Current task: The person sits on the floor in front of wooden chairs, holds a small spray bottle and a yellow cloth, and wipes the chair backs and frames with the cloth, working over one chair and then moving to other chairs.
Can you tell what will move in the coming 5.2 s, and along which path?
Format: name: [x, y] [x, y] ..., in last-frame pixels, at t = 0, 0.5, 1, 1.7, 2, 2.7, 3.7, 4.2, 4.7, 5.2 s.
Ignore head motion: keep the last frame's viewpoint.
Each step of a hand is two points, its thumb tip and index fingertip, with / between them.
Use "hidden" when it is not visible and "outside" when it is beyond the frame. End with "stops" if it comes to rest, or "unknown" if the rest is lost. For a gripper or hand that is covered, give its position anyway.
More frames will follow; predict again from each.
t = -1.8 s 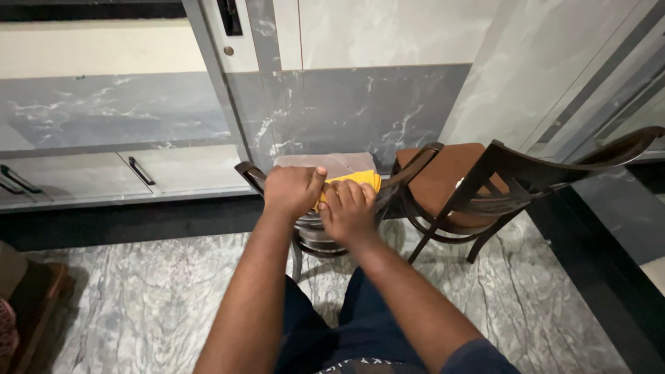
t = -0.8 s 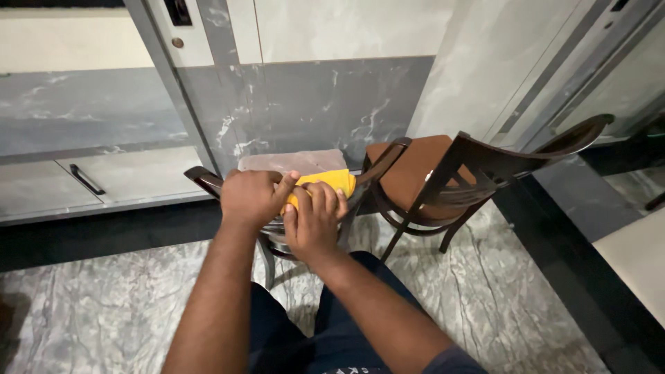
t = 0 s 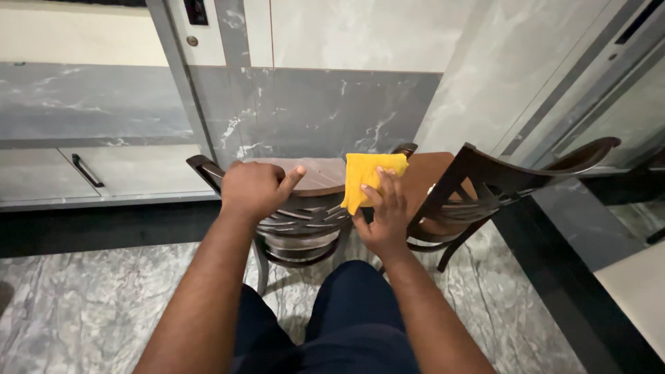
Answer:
yellow cloth: [371, 179] [342, 190] [308, 196] [309, 201] [282, 198] [225, 177] [238, 188] [238, 186] [223, 174] [219, 176]
left hand: [301, 172]/[277, 189] [302, 172]/[277, 188] [303, 179]/[284, 182] [287, 162]/[283, 146] [353, 197]/[342, 171] [261, 161]/[246, 168] [306, 172]/[285, 175] [307, 175]/[283, 178] [264, 158]/[246, 170] [259, 159]/[243, 172]
right hand: [353, 208]/[364, 185] [332, 206]/[361, 180] [332, 201]/[343, 175] [328, 185]/[339, 182] [333, 191]/[342, 195] [320, 210]/[337, 183] [322, 205]/[336, 184] [324, 204]/[340, 183] [323, 206]/[340, 186] [327, 201]/[335, 183]

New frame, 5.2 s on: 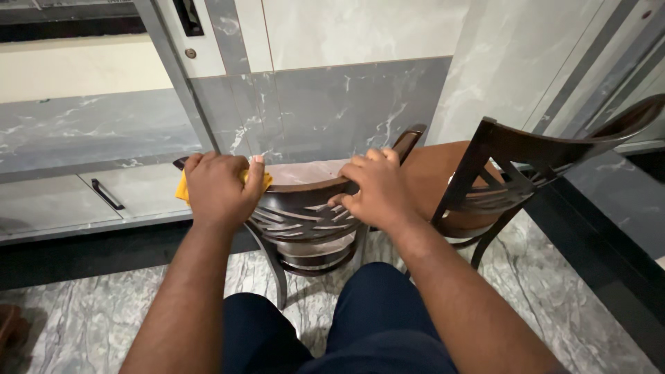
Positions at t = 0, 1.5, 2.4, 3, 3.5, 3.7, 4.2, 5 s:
yellow cloth: [220, 182] [238, 197] [278, 200] [289, 186] [320, 176] [331, 168] [304, 179] [341, 162]
left hand: [261, 160]/[246, 176] [310, 158]/[297, 160] [259, 131]/[257, 154] [263, 164]/[252, 191] [261, 170]/[249, 189] [265, 175]/[248, 194] [257, 180]/[249, 186] [256, 178]/[251, 184]
right hand: [336, 199]/[343, 178] [319, 194]/[307, 164] [294, 200]/[275, 181] [293, 212]/[283, 172] [337, 197]/[316, 166] [341, 188]/[327, 159] [309, 201]/[296, 169] [355, 184]/[334, 159]

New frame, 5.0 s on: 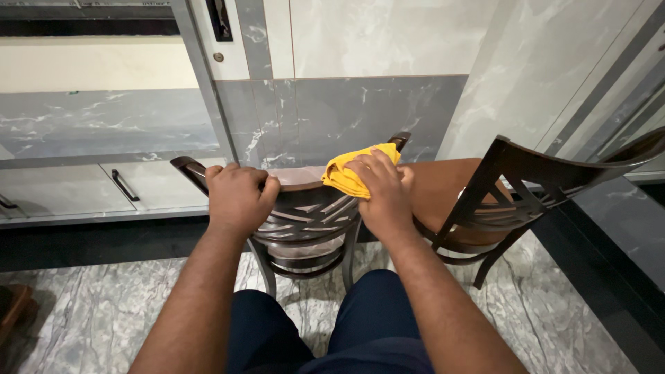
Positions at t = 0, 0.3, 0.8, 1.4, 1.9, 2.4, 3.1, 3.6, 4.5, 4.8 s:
yellow cloth: [355, 169] [357, 169] [354, 169] [379, 173] [457, 208] [498, 232] [476, 234] [479, 230] [465, 228] [431, 204]
dark wooden chair with brown seat: [486, 210] [486, 210] [486, 210] [486, 210] [486, 210] [500, 207] [513, 249] [521, 271] [517, 285] [517, 290]
left hand: [273, 179]/[267, 185] [275, 179]/[267, 186] [280, 174]/[270, 183] [371, 159]/[367, 168] [455, 187]/[447, 169] [514, 211]/[497, 191] [485, 212]/[472, 189] [477, 202]/[482, 212] [465, 196]/[474, 207] [436, 174]/[442, 185]
right hand: [367, 192]/[349, 166] [364, 188]/[347, 167] [363, 191]/[347, 165] [392, 202]/[400, 154] [524, 173]/[568, 136] [539, 180]/[573, 175] [497, 190]/[538, 194] [513, 213]/[535, 204] [502, 248]/[519, 239] [459, 247]/[483, 241]

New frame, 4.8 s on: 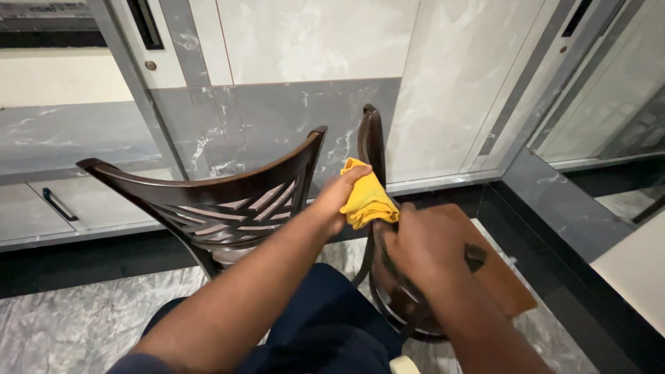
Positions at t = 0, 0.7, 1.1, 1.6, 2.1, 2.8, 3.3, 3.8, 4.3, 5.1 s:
yellow cloth: [367, 196] [383, 219] [388, 201] [399, 210] [405, 233] [353, 240] [302, 218] [286, 217] [249, 198] [221, 177]
dark wooden chair with brown seat: [421, 260] [424, 273] [428, 269] [436, 266] [453, 272] [480, 254] [468, 256] [471, 262] [507, 276] [511, 280]
left hand: [368, 168]/[376, 178] [401, 201]/[392, 204] [404, 180]/[400, 183] [416, 188]/[413, 192] [433, 212]/[430, 214] [374, 216]/[374, 216] [320, 196]/[325, 193] [307, 196]/[308, 194] [262, 168]/[261, 172] [226, 151]/[211, 162]
right hand: [387, 232]/[407, 224] [452, 272]/[440, 237] [433, 244]/[441, 234] [431, 225]/[442, 222] [433, 227]/[444, 230] [428, 184]/[439, 178] [445, 130]/[444, 130] [441, 136]/[443, 152] [490, 151]/[489, 167] [484, 169]/[477, 182]

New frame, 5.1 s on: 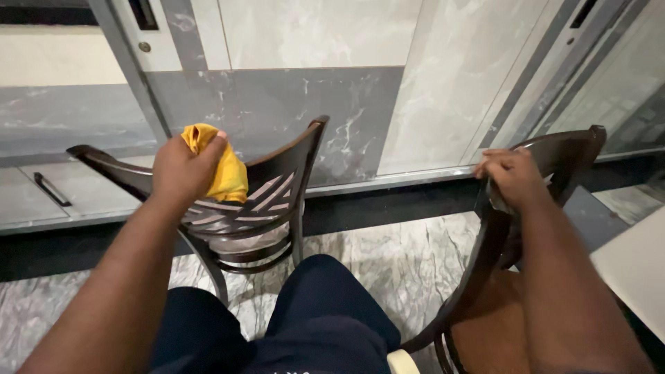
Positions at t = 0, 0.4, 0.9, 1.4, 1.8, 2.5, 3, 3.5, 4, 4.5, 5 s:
yellow cloth: [218, 166] [216, 173] [222, 169] [222, 169] [228, 169] [222, 159] [229, 158] [220, 173] [300, 131] [227, 176] [232, 173]
dark wooden chair with brown seat: [509, 275] [509, 269] [524, 280] [537, 275] [528, 257] stops
left hand: [223, 139]/[208, 150] [221, 146]/[194, 165] [225, 144]/[204, 157] [225, 143]/[207, 155] [230, 143]/[211, 157] [224, 134]/[220, 145] [225, 144]/[219, 137] [194, 147]/[192, 163] [157, 151]/[157, 167] [152, 151]/[154, 169] [157, 150]/[159, 169]
right hand: [486, 163]/[478, 176] [483, 171]/[478, 191] [503, 165]/[493, 179] [494, 164]/[491, 174] [421, 151]/[427, 145] [221, 174]/[235, 136] [234, 150]/[246, 119] [197, 198]/[208, 161] [308, 153]/[299, 124] [244, 190]/[218, 174] [253, 198]/[219, 171]

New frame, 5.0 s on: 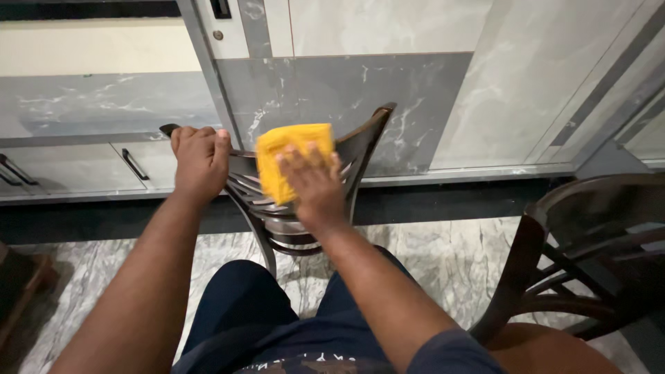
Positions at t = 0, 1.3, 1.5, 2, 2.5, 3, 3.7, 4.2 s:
yellow cloth: [291, 158] [301, 157] [337, 144] [289, 164] [362, 149] [344, 143] [324, 150] [355, 132]
left hand: [227, 132]/[227, 150] [233, 142]/[231, 154] [233, 146]/[234, 157] [236, 143]/[234, 157] [235, 150]/[237, 167] [231, 143]/[231, 161] [229, 145]/[231, 163] [217, 141]/[221, 161]
right hand: [309, 183]/[280, 155] [306, 183]/[289, 150] [338, 168]/[329, 137] [297, 192]/[276, 161] [353, 181]/[353, 146] [344, 172]/[330, 138] [317, 180]/[308, 145] [355, 162]/[345, 128]

